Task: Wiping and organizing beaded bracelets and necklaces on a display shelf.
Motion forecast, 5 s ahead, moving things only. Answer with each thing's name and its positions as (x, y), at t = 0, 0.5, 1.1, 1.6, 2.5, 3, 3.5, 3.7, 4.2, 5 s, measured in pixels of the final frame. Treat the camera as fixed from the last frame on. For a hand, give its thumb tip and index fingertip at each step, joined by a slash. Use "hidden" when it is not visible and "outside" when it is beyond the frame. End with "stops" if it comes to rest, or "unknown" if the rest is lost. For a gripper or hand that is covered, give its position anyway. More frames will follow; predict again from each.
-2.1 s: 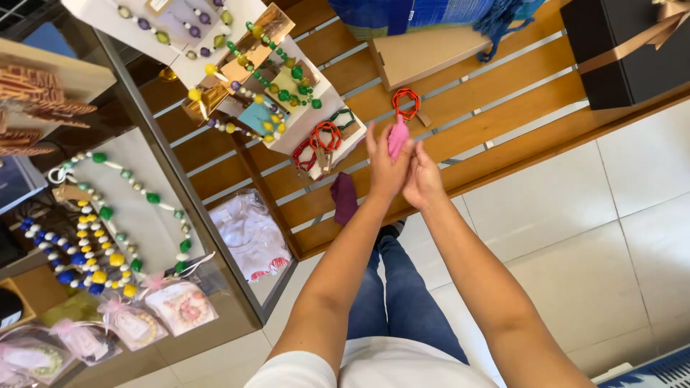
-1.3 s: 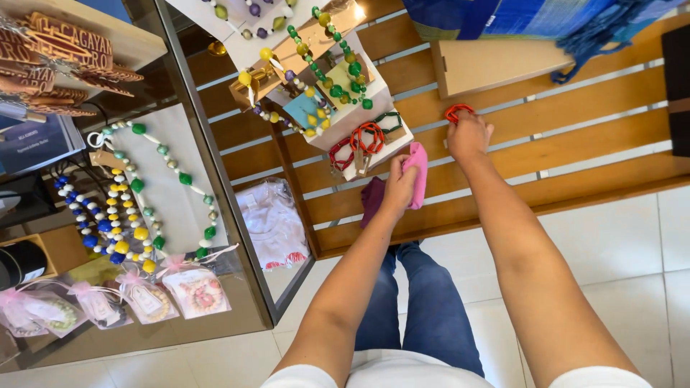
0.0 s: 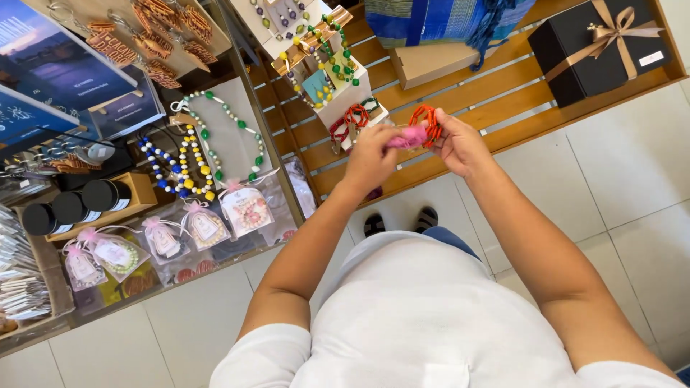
pink cloth: (408, 138) (411, 93) (453, 81) (447, 86) (425, 109) (422, 111) (397, 116) (410, 109) (444, 113) (461, 135)
orange beaded bracelet with tag: (427, 125) (432, 115) (462, 98) (459, 66) (425, 70) (405, 83) (395, 97) (412, 110) (451, 140) (448, 125)
orange beaded bracelet: (427, 125) (427, 117) (461, 101) (457, 68) (421, 74) (402, 88) (422, 110) (430, 119) (449, 141) (448, 125)
left hand: (393, 148)/(402, 135) (393, 112)/(405, 90) (444, 111)/(453, 84) (438, 106)/(443, 88) (426, 95)/(412, 90) (418, 94)/(420, 99) (395, 95)/(405, 100) (408, 88)/(420, 94) (432, 139)/(438, 116) (453, 160)/(463, 140)
right hand: (444, 111)/(428, 114) (436, 118)/(426, 114) (466, 74)/(451, 83) (459, 57)/(446, 58) (426, 72)/(416, 59) (402, 79)/(395, 78) (418, 110)/(401, 101) (425, 123)/(415, 112) (455, 124)/(441, 131) (460, 110)/(448, 115)

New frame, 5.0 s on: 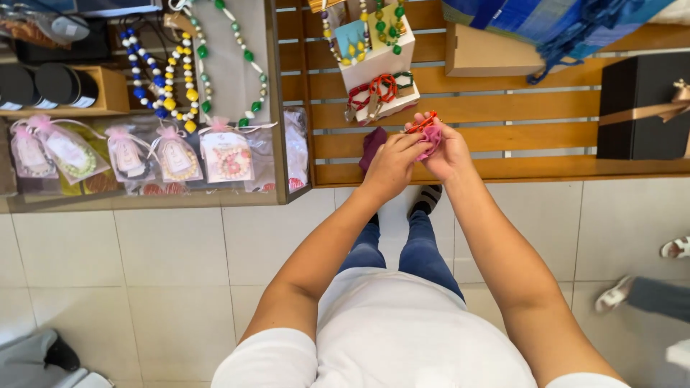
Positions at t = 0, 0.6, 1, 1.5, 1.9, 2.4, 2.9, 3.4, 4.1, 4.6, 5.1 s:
pink cloth: (429, 139) (395, 118) (426, 76) (458, 86) (457, 81) (459, 74) (460, 62) (448, 61) (434, 61) (458, 65) (447, 13)
orange beaded bracelet with tag: (422, 124) (424, 112) (453, 80) (458, 45) (455, 47) (448, 46) (461, 29) outside (437, 17) (455, 20) (458, 38)
orange beaded bracelet: (422, 124) (422, 112) (449, 82) (445, 52) (447, 54) (443, 48) (447, 38) (435, 27) (431, 18) (450, 25) (455, 42)
left hand: (413, 161)/(430, 144) (395, 123)/(391, 109) (422, 82)/(421, 68) (452, 60)/(448, 61) (458, 55)/(453, 54) (457, 54)/(451, 50) (461, 51)/(453, 41) (444, 45)/(445, 23) (434, 42)/(429, 9) (460, 45)/(446, 22) (448, 42)/(444, 9)
right hand: (439, 116)/(427, 116) (440, 90)/(432, 102) (457, 67)/(450, 82) (457, 58)/(449, 60) (464, 66)/(451, 62) (470, 41)/(459, 41) (474, 3)/(457, 16) outside (444, 14)/(429, 7) outside outside/(441, 14)

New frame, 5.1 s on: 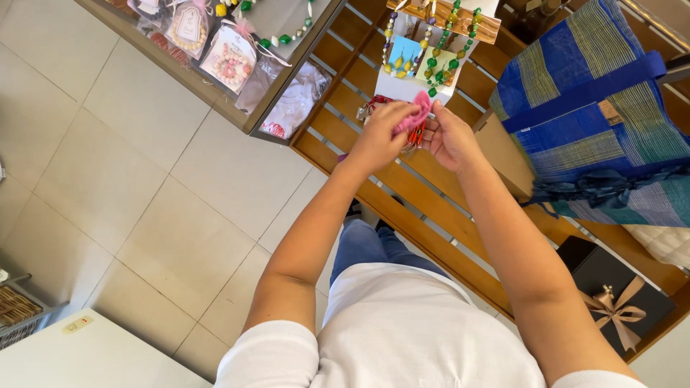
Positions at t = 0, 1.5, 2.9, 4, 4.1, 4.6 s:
pink cloth: (416, 111) (393, 155) (406, 169) (446, 206) (444, 200) (434, 184)
orange beaded bracelet with tag: (416, 135) (419, 136) (436, 164) (452, 176) (448, 172) (441, 154)
orange beaded bracelet: (413, 136) (417, 134) (433, 166) (448, 176) (444, 172) (435, 156)
left hand: (402, 132)/(415, 106) (411, 140)/(420, 130) (401, 180)/(409, 158) (452, 204)/(448, 185) (449, 196)/(447, 182) (441, 176)/(434, 175)
right hand: (439, 101)/(419, 106) (429, 136)/(419, 114) (441, 165)/(436, 148) (454, 174)/(452, 172) (450, 169)/(447, 169) (444, 152)/(436, 156)

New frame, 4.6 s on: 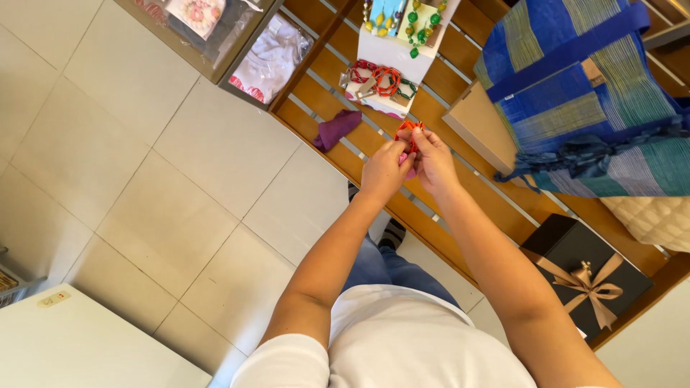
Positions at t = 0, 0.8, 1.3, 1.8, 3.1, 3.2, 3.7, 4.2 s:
pink cloth: (408, 164) (402, 95) (440, 3) outside outside outside (436, 27) (420, 71)
orange beaded bracelet with tag: (411, 134) (425, 81) (505, 2) outside outside outside outside outside
orange beaded bracelet: (408, 134) (410, 65) outside outside outside outside outside (439, 37)
left hand: (414, 156)/(407, 154) (407, 78)/(408, 73) outside outside outside outside (447, 2)/outside (429, 46)/(433, 27)
right hand: (417, 130)/(410, 133) (426, 76)/(421, 73) outside outside outside outside outside (447, 22)/(439, 25)

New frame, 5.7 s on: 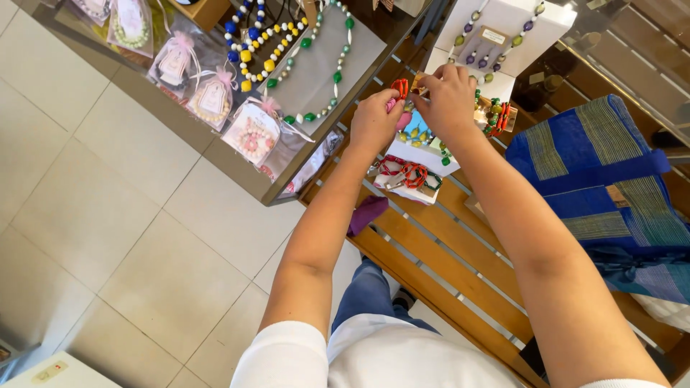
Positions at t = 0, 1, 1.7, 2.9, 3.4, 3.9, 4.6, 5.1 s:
pink cloth: (402, 115) (417, 103) (421, 115) (403, 167) (412, 172) (409, 178) (405, 182) (416, 174)
orange beaded bracelet: (400, 88) (423, 78) (435, 93) (442, 116) stops
yellow, purple and white beaded necklace: (416, 127) (416, 127) (416, 127) (416, 127) (416, 127) (441, 151) stops
left hand: (403, 102)/(397, 94) (421, 94)/(421, 85) (424, 105)/(428, 91) (407, 151)/(405, 149) (414, 157)/(412, 149) (416, 166)/(413, 159) (417, 166)/(413, 161) (422, 161)/(418, 155)
right hand: (416, 95)/(419, 80) (440, 78)/(428, 63) (454, 95)/(433, 82) (449, 151)/(443, 147) (435, 179)/(436, 174) (432, 177)/(436, 175) stops

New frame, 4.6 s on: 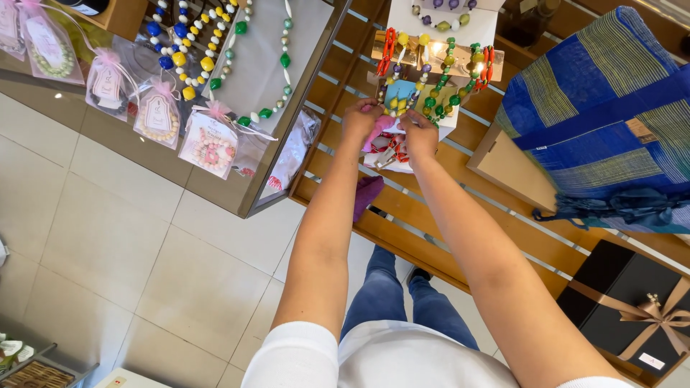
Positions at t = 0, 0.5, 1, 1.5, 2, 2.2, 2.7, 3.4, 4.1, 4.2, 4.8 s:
pink cloth: (378, 129) (385, 117) (381, 121) (378, 115) (378, 117) (377, 118) (379, 114) hidden hidden hidden (373, 92)
yellow, purple and white beaded necklace: (404, 79) (401, 65) (399, 59) (396, 64) (396, 67) (395, 68) (392, 60) (333, 64) (349, 59) stops
left hand: (383, 107)/(378, 102) (384, 101)/(378, 95) (383, 98)/(382, 101) (380, 92)/(378, 86) (384, 92)/(382, 88) (380, 92)/(379, 89) (374, 98)/(372, 93) (376, 86)/(368, 73) (379, 81)/(371, 88) (376, 79)/(370, 86) (375, 78)/(367, 80)
right hand: (402, 116)/(406, 110) (400, 114)/(407, 106) (400, 112)/(406, 107) (399, 114)/(404, 111) (398, 117)/(403, 112) (397, 117)/(403, 114) (399, 116)/(406, 113) (402, 86)/(409, 73) (395, 79)/(401, 70) stops

